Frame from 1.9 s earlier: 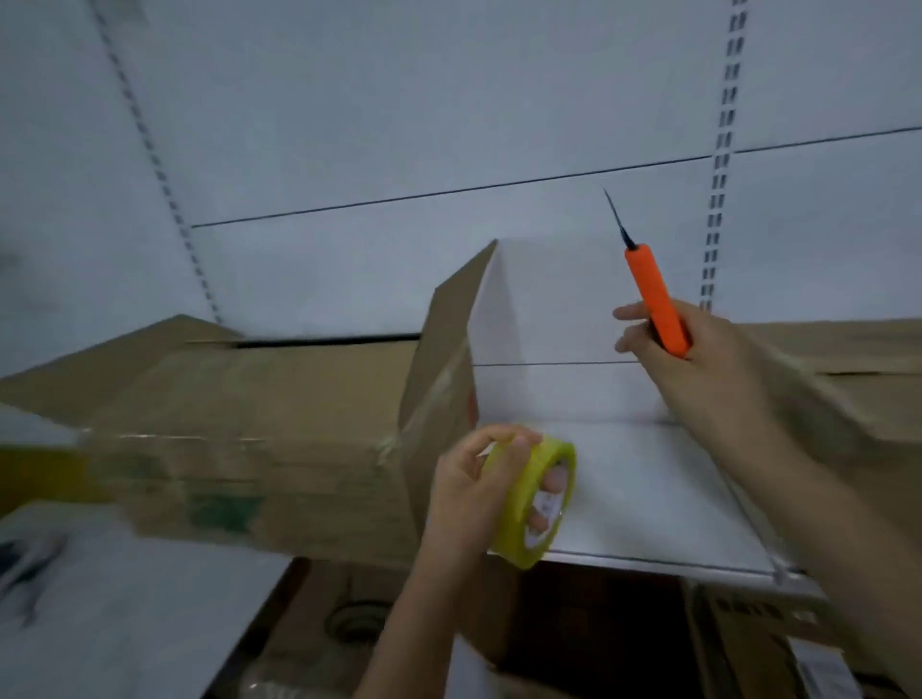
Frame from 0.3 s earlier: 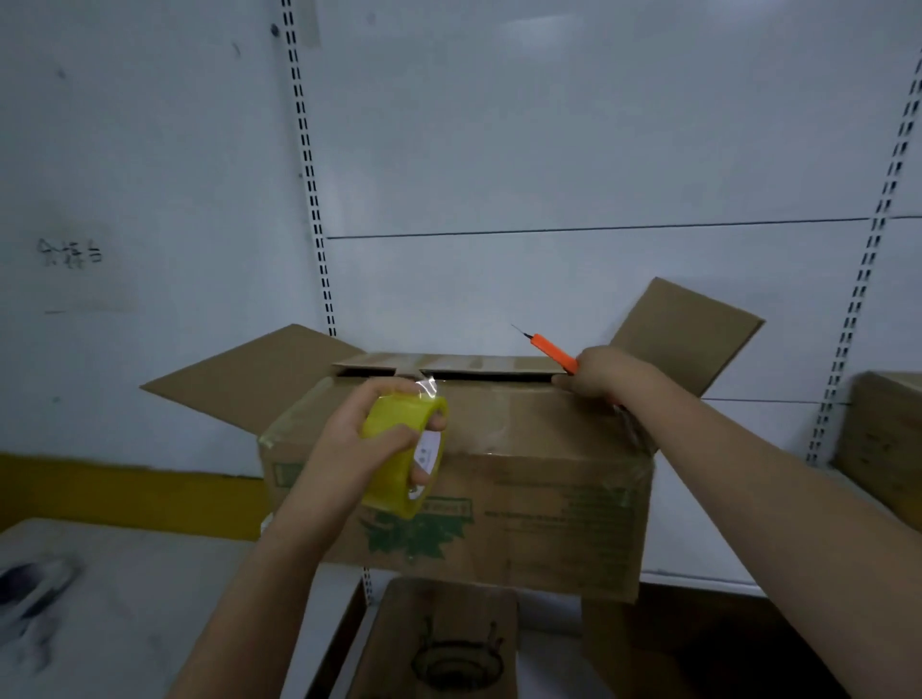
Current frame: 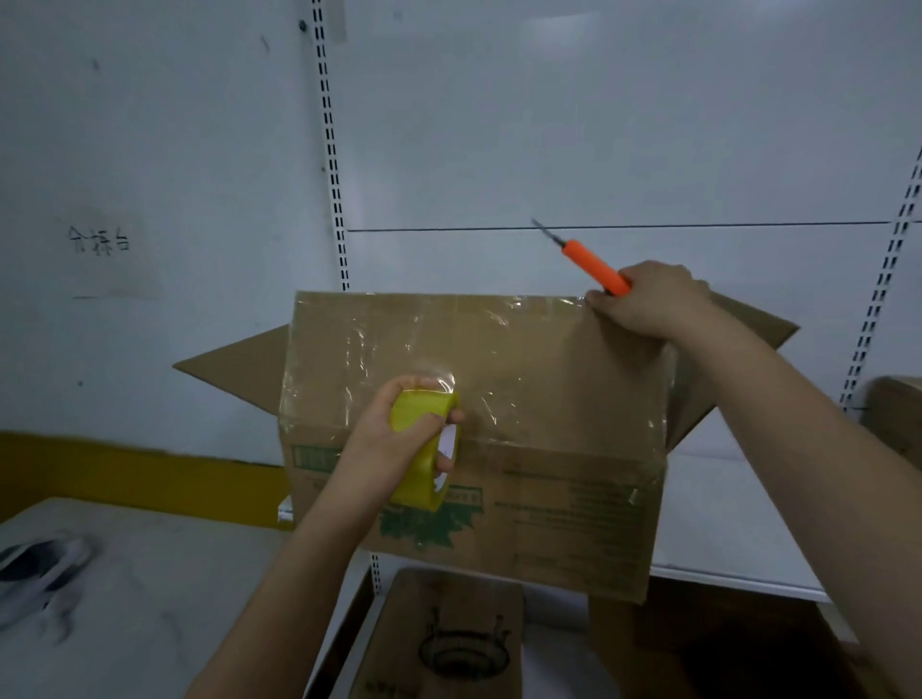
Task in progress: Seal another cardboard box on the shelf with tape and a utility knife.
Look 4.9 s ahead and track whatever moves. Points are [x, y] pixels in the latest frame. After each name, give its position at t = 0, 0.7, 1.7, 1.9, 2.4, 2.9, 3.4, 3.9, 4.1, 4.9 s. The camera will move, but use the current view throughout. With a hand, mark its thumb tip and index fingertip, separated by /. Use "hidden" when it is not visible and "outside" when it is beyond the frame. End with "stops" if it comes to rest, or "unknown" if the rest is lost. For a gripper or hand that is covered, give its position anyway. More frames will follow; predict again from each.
yellow tape roll: [422, 448] [354, 425] [451, 411] [483, 388] [511, 291] [499, 283] [295, 292] [180, 406] [163, 385] [361, 364]
orange utility knife: [596, 268] [593, 509] [591, 285] [691, 267] [740, 244] [619, 293] [495, 345] [457, 344] [457, 336] [541, 309]
large cardboard box with green print: [483, 454] [480, 492] [480, 461] [487, 453] [524, 406] [523, 406] [464, 442] [431, 440] [426, 441] [454, 444]
left hand: [440, 415]/[446, 389] [325, 399]/[349, 345] [472, 366]/[482, 354] [519, 350]/[518, 351] [534, 318]/[532, 287] [527, 261]/[507, 252] [318, 269]/[296, 248] [212, 358]/[156, 365] [200, 346]/[138, 345] [402, 361]/[403, 339]
right hand: [589, 286]/[612, 305] [565, 536]/[593, 540] [616, 303]/[629, 299] [701, 287]/[717, 284] [709, 284]/[701, 277] [574, 327]/[581, 349] [489, 372]/[500, 373] [471, 357]/[476, 324] [470, 349]/[477, 315] [559, 340]/[566, 352]

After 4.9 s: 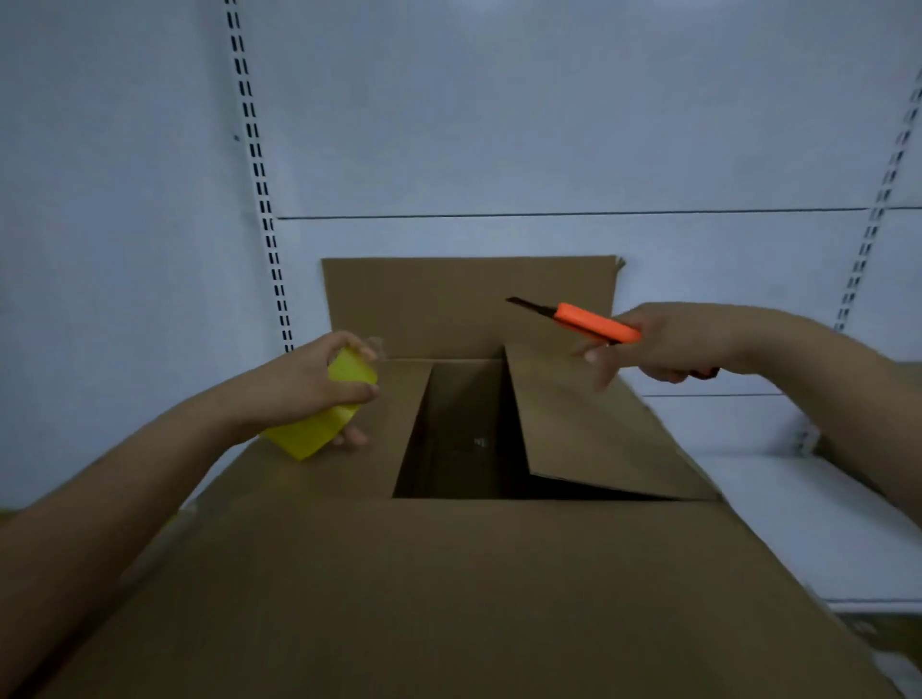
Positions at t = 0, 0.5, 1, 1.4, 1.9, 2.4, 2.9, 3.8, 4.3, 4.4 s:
yellow tape roll: [323, 404] [313, 403] [250, 346] [7, 261] [310, 311] [336, 368] [397, 307] [588, 348] stops
orange utility knife: [599, 326] [543, 679] [480, 577] [502, 351] [523, 391] [505, 317] [537, 333] [724, 457] stops
large cardboard box with green print: [468, 504] [443, 524] [396, 580] [448, 487] [469, 495] [477, 480] [480, 489] [503, 467] stops
left hand: [381, 394]/[378, 364] [371, 381]/[363, 355] [282, 308]/[279, 284] [95, 201]/[27, 171] [372, 342]/[372, 291] [391, 383]/[390, 345] [414, 259]/[412, 250] [640, 325]/[627, 339] [635, 308]/[623, 330] [639, 305]/[633, 329]
right hand: [589, 357]/[591, 368] outside/[522, 644] [560, 520]/[551, 539] [551, 357]/[534, 285] [524, 406]/[529, 405] [534, 324]/[524, 274] [525, 359]/[533, 373] [675, 325]/[647, 357] [641, 313]/[641, 343] [639, 315]/[643, 342]

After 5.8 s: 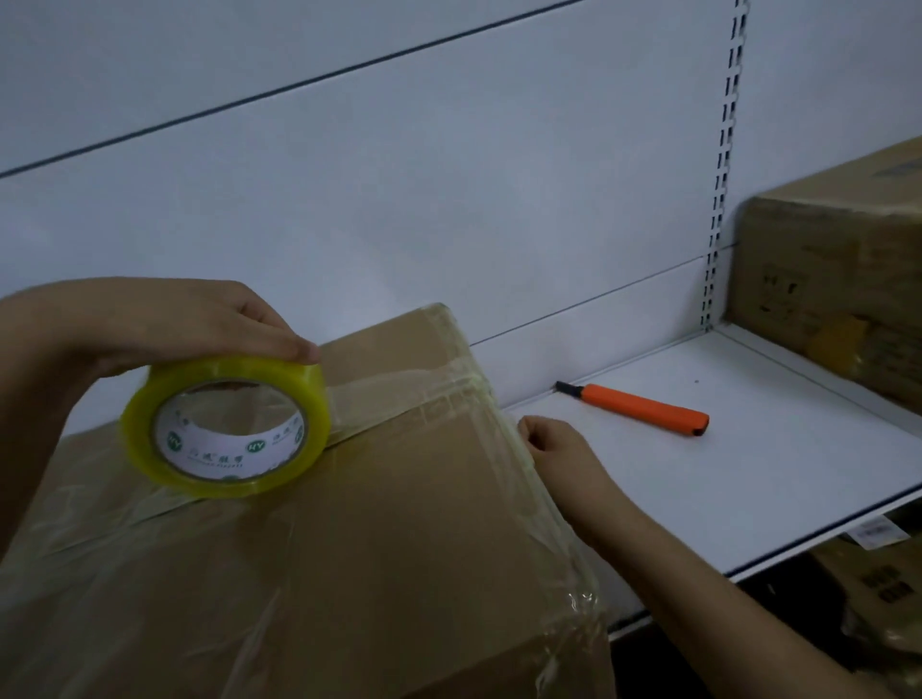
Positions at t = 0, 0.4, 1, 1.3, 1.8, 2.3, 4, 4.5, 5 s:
yellow tape roll: hidden hidden [217, 429] [222, 412] [221, 414] [191, 429] hidden hidden [186, 595]
orange utility knife: [638, 409] [638, 409] [616, 406] [605, 379] [444, 254] [289, 289] [513, 270] [512, 278] [356, 379]

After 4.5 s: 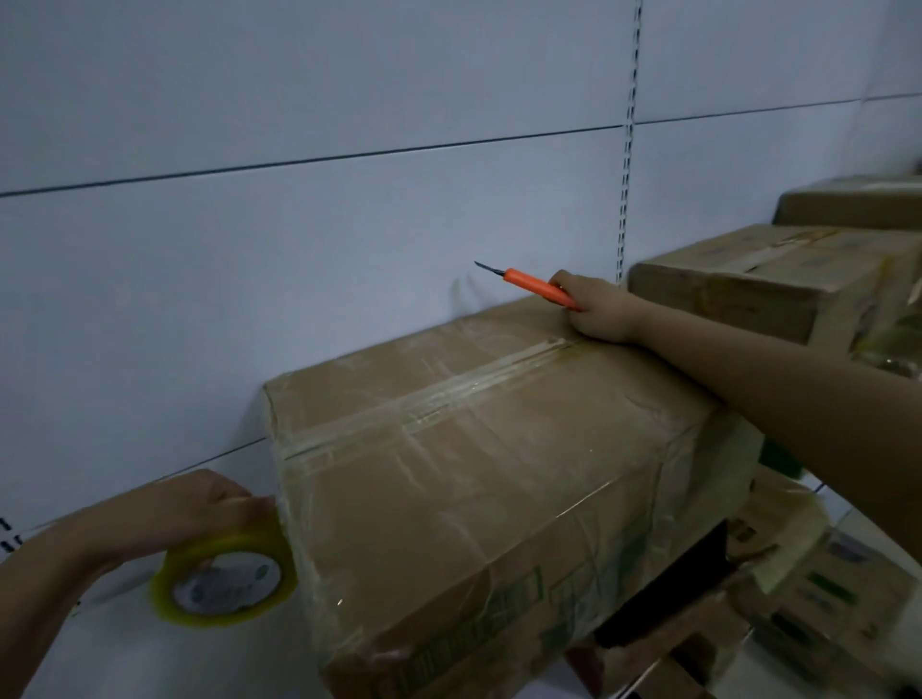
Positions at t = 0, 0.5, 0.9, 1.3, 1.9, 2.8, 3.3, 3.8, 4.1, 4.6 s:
yellow tape roll: hidden [257, 576] [244, 589] [246, 591] [268, 624] [228, 628] [231, 637] [218, 474] [507, 345] [711, 286]
orange utility knife: [540, 288] [453, 349] [303, 375] [179, 426] [199, 396] [208, 417] [269, 436] [229, 286] [536, 186] [729, 146]
right hand: [573, 314]/[557, 300] [485, 343]/[469, 331] [346, 396]/[337, 375] [245, 425]/[231, 408] [204, 419]/[233, 381] [213, 453]/[256, 411] [312, 451]/[304, 415] [201, 335]/[269, 352] [516, 228]/[535, 234] [702, 195]/[703, 192]

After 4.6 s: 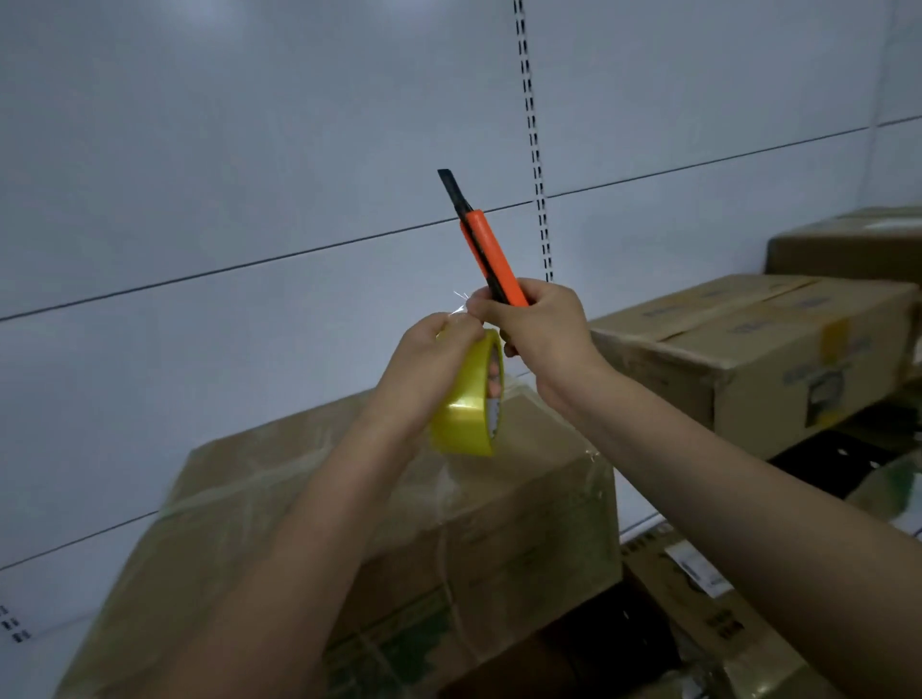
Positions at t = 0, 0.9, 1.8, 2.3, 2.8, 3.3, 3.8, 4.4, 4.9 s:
yellow tape roll: [467, 393] [599, 396] [625, 499] [514, 544] [495, 545] [493, 551] [481, 549] [491, 669] outside
orange utility knife: [491, 258] [588, 327] [473, 322] [426, 354] [410, 358] [382, 361] [396, 430] [420, 449] [513, 568]
left hand: [477, 326]/[490, 344] [600, 374]/[571, 337] [636, 429]/[568, 420] [532, 488]/[469, 478] [508, 509]/[452, 506] [501, 514]/[461, 516] [489, 510]/[443, 508] [472, 589]/[374, 606] [484, 620]/[485, 641]
right hand: [472, 303]/[475, 299] [558, 362]/[565, 358] [469, 341]/[468, 348] [431, 366]/[433, 379] [414, 369]/[423, 372] [407, 374]/[403, 375] [429, 433]/[422, 434] [437, 478]/[455, 478] [520, 602]/[544, 567]

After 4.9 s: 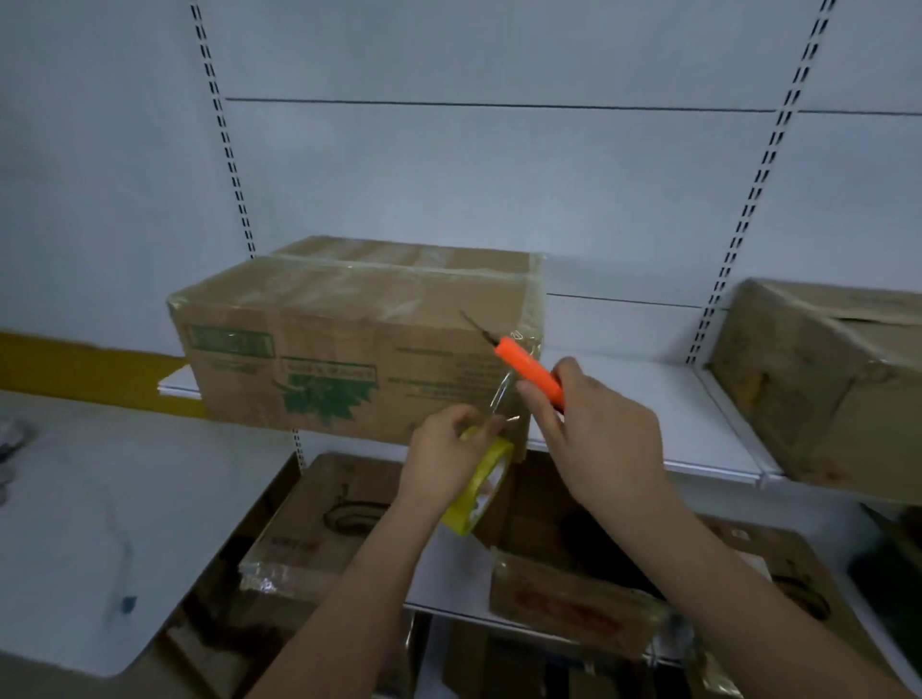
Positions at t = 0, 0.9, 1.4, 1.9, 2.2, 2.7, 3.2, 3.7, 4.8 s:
yellow tape roll: [478, 483] [445, 488] [411, 494] [290, 444] [104, 359] [168, 342] [310, 416] [292, 313] [328, 371]
orange utility knife: [529, 370] [646, 481] [510, 355] [522, 338] [530, 339] [562, 341] [725, 426] [840, 298] [488, 253]
large cardboard box with green print: [367, 339] [367, 339] [367, 339] [375, 342] [386, 347] [394, 346] [504, 360] [540, 290] [529, 359]
left hand: [500, 414]/[494, 428] [457, 429]/[454, 445] [412, 438]/[415, 450] [267, 385]/[276, 398] [110, 295]/[63, 302] [191, 302]/[152, 293] [328, 380]/[300, 371] [315, 261]/[284, 241] [341, 342]/[338, 325]
right hand: [519, 384]/[554, 390] [638, 494]/[663, 498] [499, 365]/[505, 321] [508, 351]/[519, 311] [510, 348]/[520, 315] [541, 353]/[552, 318] [692, 427]/[699, 422] [790, 303]/[798, 337] [475, 261]/[515, 262]

